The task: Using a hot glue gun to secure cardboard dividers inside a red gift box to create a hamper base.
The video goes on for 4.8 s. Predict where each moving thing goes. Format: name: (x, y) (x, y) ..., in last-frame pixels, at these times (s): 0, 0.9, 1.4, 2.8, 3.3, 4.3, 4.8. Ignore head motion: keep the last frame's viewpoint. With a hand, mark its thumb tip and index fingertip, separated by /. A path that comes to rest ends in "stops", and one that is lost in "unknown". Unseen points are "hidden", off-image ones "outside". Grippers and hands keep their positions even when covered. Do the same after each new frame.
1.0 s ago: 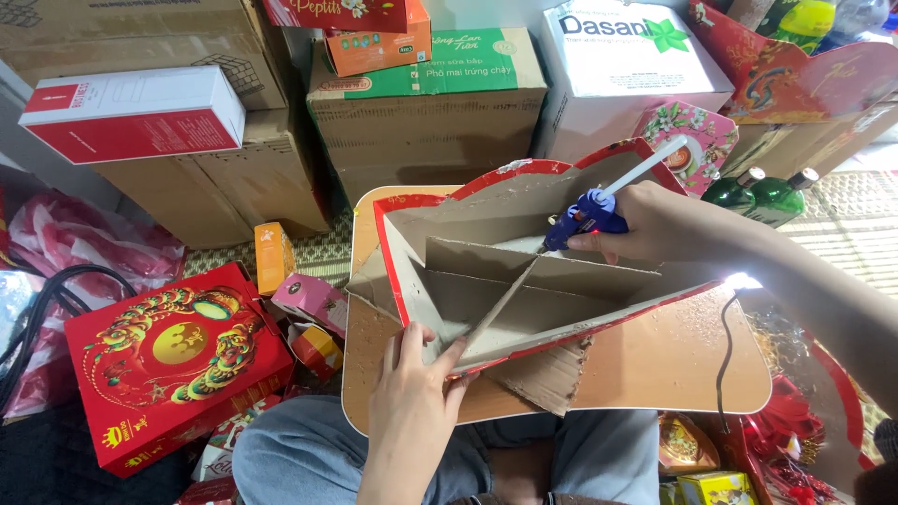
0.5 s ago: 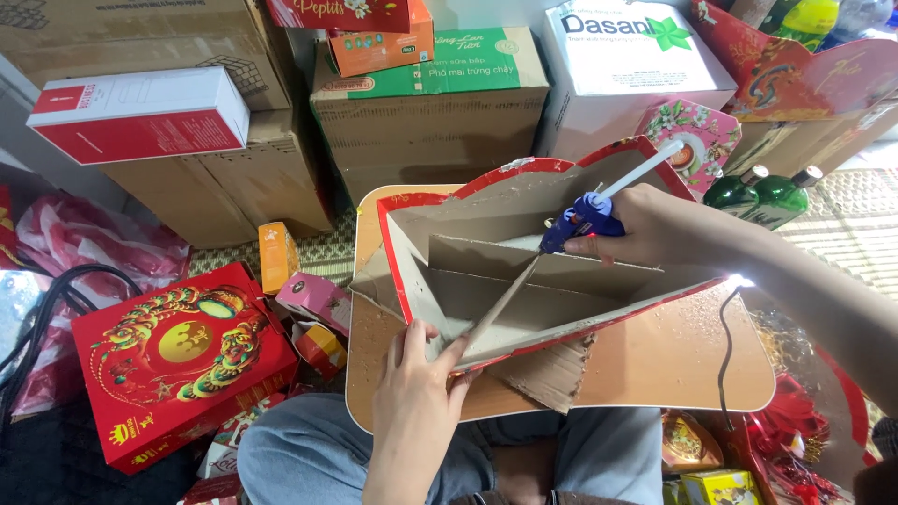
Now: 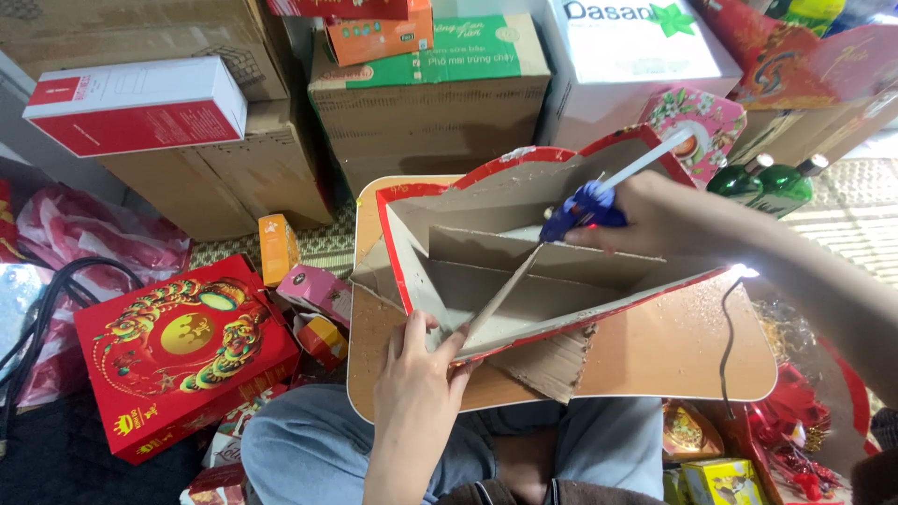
red gift box with cardboard dividers: (533, 255) (570, 282) (615, 321) (602, 298) (602, 301) stops
blue hot glue gun: (584, 209) (810, 236) (786, 220) (723, 177) (720, 179) (721, 181) (713, 188)
left hand: (468, 369)/(466, 335) (588, 449)/(604, 437) (660, 466)/(664, 410) (518, 381)/(530, 369) (517, 382)/(529, 375) stops
right hand: (585, 243)/(601, 244) (800, 260)/(780, 262) (781, 246)/(745, 250) (712, 200)/(728, 224) (708, 204)/(726, 225) (710, 208)/(728, 227) (697, 212)/(710, 231)

